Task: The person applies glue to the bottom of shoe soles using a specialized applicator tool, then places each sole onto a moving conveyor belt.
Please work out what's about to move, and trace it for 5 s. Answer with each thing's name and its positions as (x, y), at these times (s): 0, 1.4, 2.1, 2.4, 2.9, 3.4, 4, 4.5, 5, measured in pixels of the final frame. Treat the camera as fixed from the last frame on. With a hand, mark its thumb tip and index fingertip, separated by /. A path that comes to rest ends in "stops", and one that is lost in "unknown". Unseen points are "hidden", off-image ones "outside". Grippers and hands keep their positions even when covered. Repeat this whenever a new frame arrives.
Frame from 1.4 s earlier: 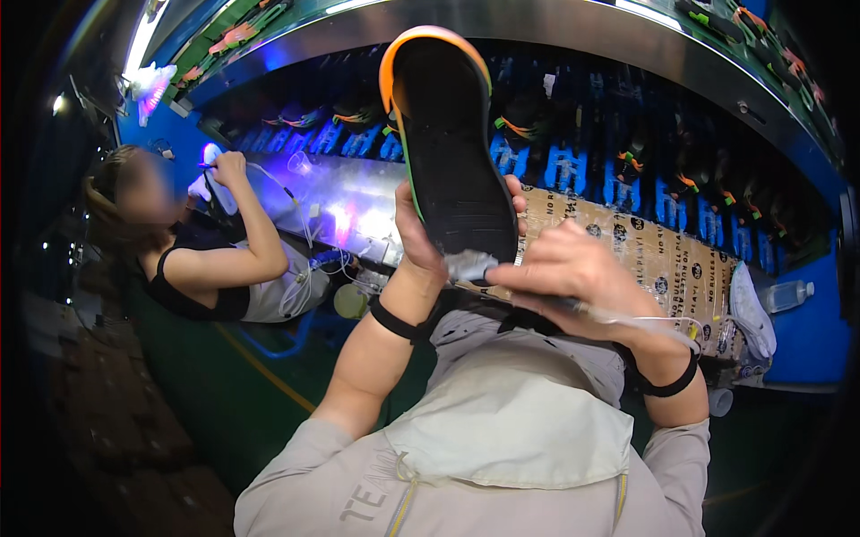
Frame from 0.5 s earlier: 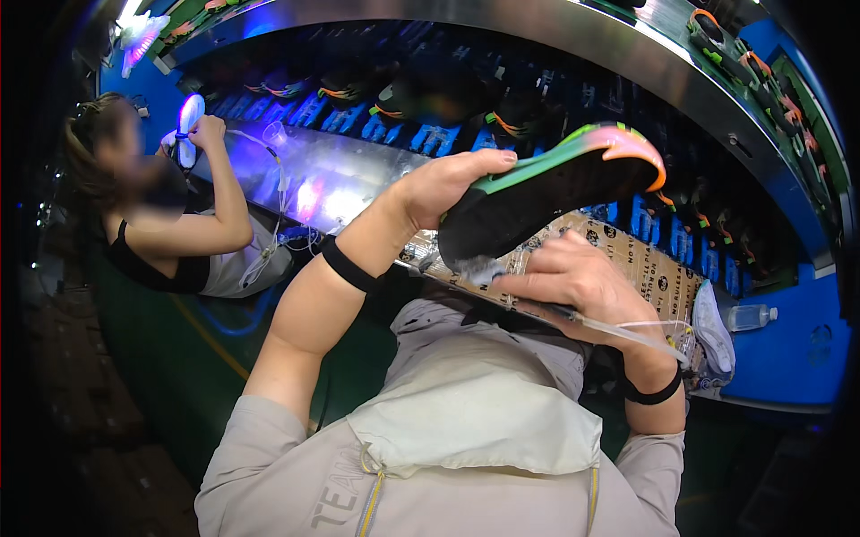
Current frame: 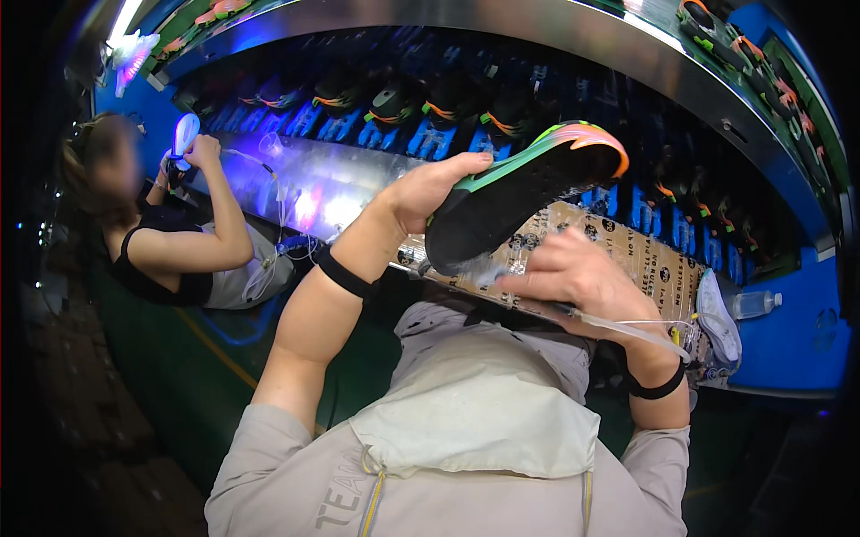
black sole with orange and green trim: (524, 195) (488, 205) (470, 203) (428, 216) outside outside outside outside outside
glue applicator brush with tube: (531, 293) (554, 226) (561, 250) (581, 246) (575, 247) (568, 248) (568, 251) (566, 243) (570, 240)
left hand: (482, 158)/(511, 174) (454, 213)/(487, 194) (437, 208)/(462, 195) (387, 216)/(438, 209) outside outside outside outside outside
right hand: (526, 306)/(509, 287) (537, 237)/(533, 222) (554, 253)/(553, 242) (574, 248)/(578, 231) (568, 248)/(572, 233) (562, 247)/(567, 233) (560, 252)/(564, 237) (560, 244)/(565, 229) (564, 242)/(567, 229)

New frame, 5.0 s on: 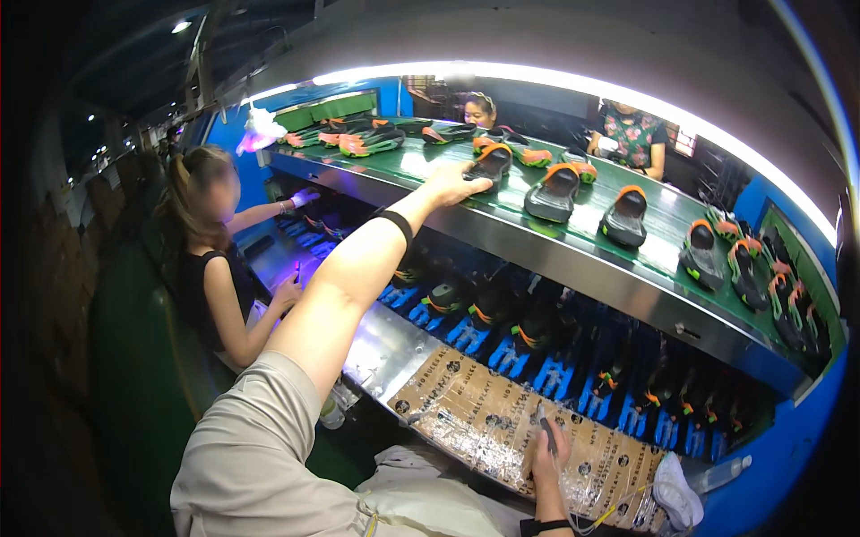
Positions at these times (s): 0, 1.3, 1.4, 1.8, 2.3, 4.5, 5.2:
glue applicator brush with tube: (548, 432) (543, 434) (543, 436) (554, 435) (516, 405) (479, 404) (454, 406)
black sole with orange and green trim: (372, 141) (375, 165) (369, 161) (412, 282) (461, 398) (446, 380) (432, 330)
left hand: (490, 185)/(469, 162) (370, 153)/(358, 150) (373, 162)/(357, 154) (404, 274)/(417, 278) (436, 369)/(479, 377) (424, 341)/(474, 351) (401, 299)/(463, 309)
right hand: (543, 434)/(548, 423) (538, 436)/(544, 424) (537, 436)/(543, 424) (542, 434)/(545, 424) (506, 405)/(509, 395) (457, 411)/(459, 393) (451, 419)/(448, 400)

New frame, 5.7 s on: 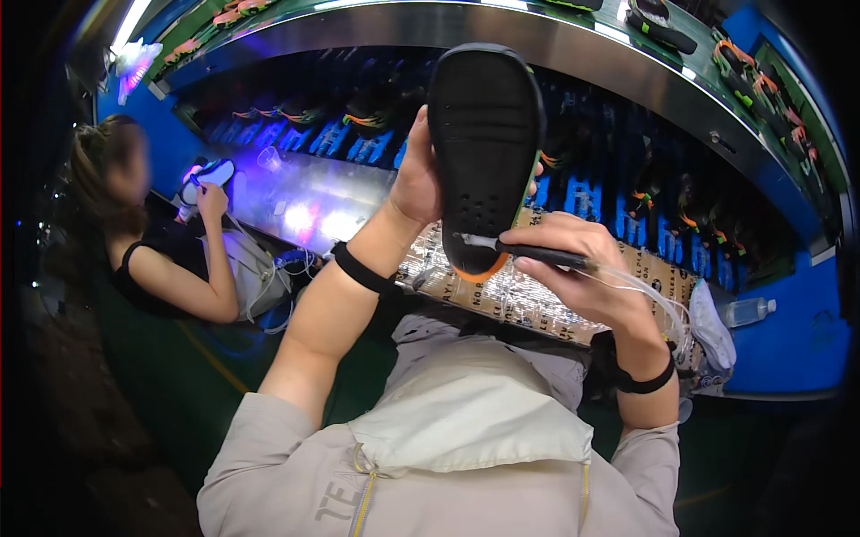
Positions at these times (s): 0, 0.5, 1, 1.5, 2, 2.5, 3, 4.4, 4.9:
glue applicator brush with tube: (537, 254) (523, 269) (500, 284) (568, 250) (521, 224) (485, 265) (482, 221) (483, 267) (487, 312)
black sole with orange and green trim: (484, 158) (538, 193) (513, 209) (416, 247) (458, 256) (467, 240) (469, 244) (424, 188) (415, 169)
left hand: (420, 102)/(518, 116) (563, 131)/(555, 184) (559, 156)/(534, 193) (353, 211)/(416, 221) (432, 254)/(475, 251) (442, 241)/(482, 237) (436, 241)/(482, 233) (397, 190)/(457, 176) (370, 172)/(445, 149)
right hand: (513, 286)/(501, 254) (511, 280)/(493, 257) (493, 293)/(472, 272) (555, 252)/(552, 237) (510, 224)/(507, 216) (474, 267)/(474, 252) (474, 222)/(478, 199) (463, 286)/(457, 269) (469, 316)/(458, 296)

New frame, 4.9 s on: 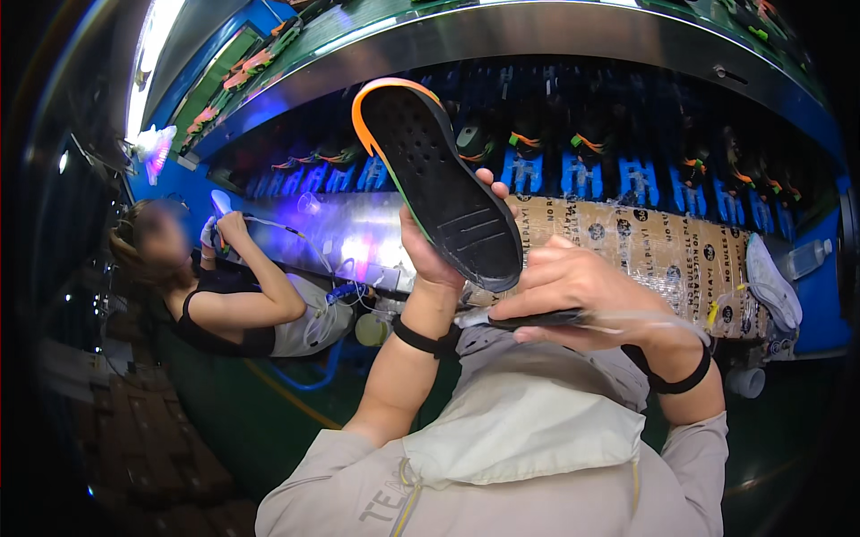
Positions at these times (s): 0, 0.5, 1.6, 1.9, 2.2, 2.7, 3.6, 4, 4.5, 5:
glue applicator brush with tube: (535, 318) (532, 297) (564, 282) (617, 187) (576, 256) (550, 262) (602, 244) (602, 245) (595, 246) (592, 249)
black sole with orange and green trim: (439, 185) (462, 151) (551, 200) (542, 221) (529, 225) (514, 227) (437, 215) (332, 14) (348, 10) (373, 7)
left hand: (396, 197)/(465, 159) (404, 162)/(492, 144) (512, 163)/(539, 183) (503, 197)/(544, 202) (496, 205)/(542, 210) (484, 215)/(529, 214) (381, 216)/(440, 196) (294, 70)/(347, 44) (370, 20)/(343, 18) (292, 50)/(285, 36)
right hand: (517, 326)/(501, 306) (535, 321)/(513, 297) (560, 296)/(537, 275) (605, 198)/(601, 172) (563, 262)/(554, 236) (540, 281)/(523, 252) (596, 244)/(597, 227) (593, 247)/(595, 229) (588, 248)/(590, 231) (587, 256)/(590, 237)

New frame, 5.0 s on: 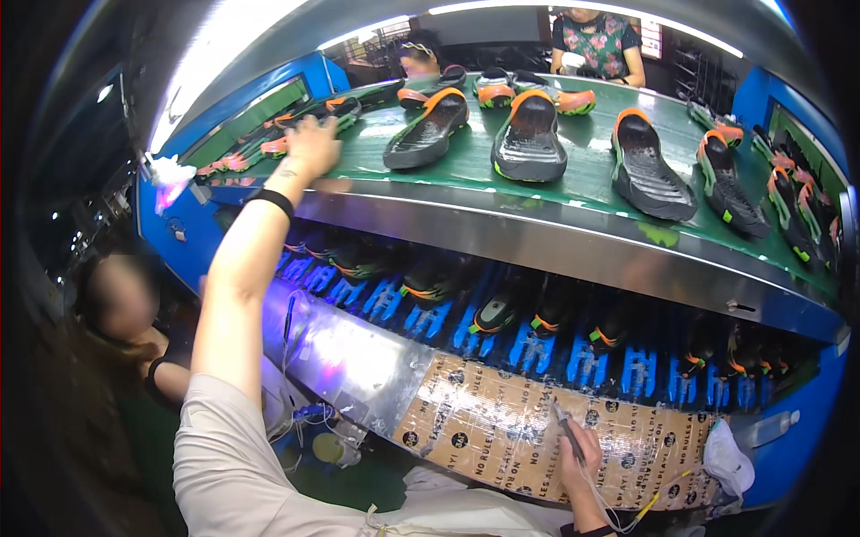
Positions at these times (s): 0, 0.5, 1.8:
glue applicator brush with tube: (570, 435) (570, 438) (546, 430)
black sole with orange and green trim: (327, 121) (317, 140) (484, 429)
left hand: (331, 141)/(329, 119) (320, 151)/(320, 140) (434, 398)/(493, 395)
right hand: (563, 440)/(571, 424) (564, 442)/(570, 425) (531, 432)/(534, 418)

